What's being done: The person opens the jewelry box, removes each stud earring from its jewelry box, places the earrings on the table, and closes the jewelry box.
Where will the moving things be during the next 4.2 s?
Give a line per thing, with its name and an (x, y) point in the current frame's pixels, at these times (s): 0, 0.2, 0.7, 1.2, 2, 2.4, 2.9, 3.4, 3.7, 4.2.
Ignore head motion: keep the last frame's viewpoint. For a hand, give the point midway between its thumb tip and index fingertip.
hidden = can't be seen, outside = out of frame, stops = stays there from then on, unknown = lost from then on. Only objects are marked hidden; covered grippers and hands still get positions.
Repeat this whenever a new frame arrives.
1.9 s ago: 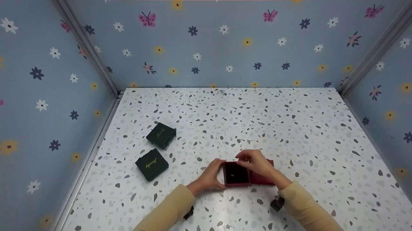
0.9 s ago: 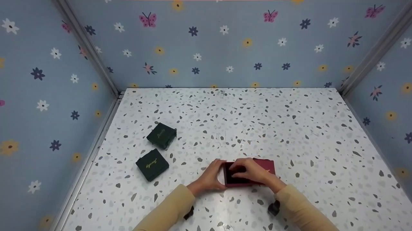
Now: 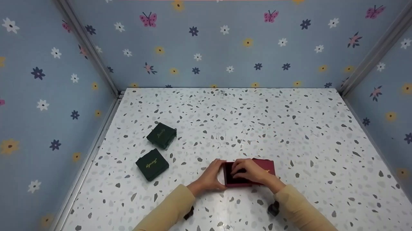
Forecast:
small stud earring: hidden hidden hidden hidden hidden (234, 165) (237, 156) (242, 149) (243, 148) (246, 145)
right hand: (227, 173) (228, 173) (227, 173) (227, 171) (228, 165) (229, 159) (234, 151) (239, 145) (241, 143) (244, 141)

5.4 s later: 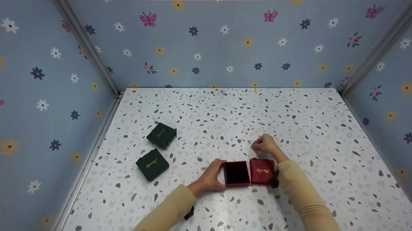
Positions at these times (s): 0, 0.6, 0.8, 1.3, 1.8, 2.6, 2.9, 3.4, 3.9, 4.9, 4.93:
right hand: (248, 143) (248, 143) (248, 143) (251, 144) (251, 151) (252, 161) (251, 164) (252, 168) stops

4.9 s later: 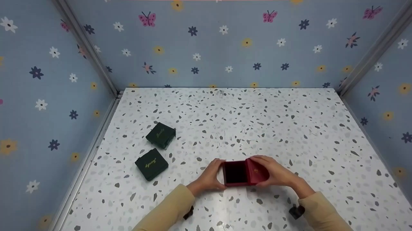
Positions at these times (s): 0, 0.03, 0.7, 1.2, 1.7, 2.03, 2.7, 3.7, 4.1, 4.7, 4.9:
red jewelry box lid with gold lettering: (259, 171) (259, 171) (250, 171) (242, 171) (238, 171) stops
right hand: (249, 168) (249, 168) (240, 169) (232, 168) (227, 168) stops

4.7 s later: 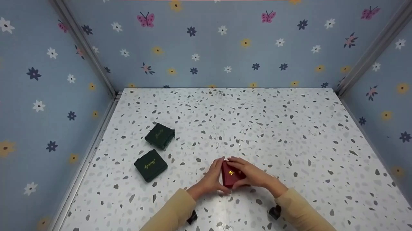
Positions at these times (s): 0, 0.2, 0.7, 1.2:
right hand: (225, 171) (226, 168) (233, 161) (237, 157)

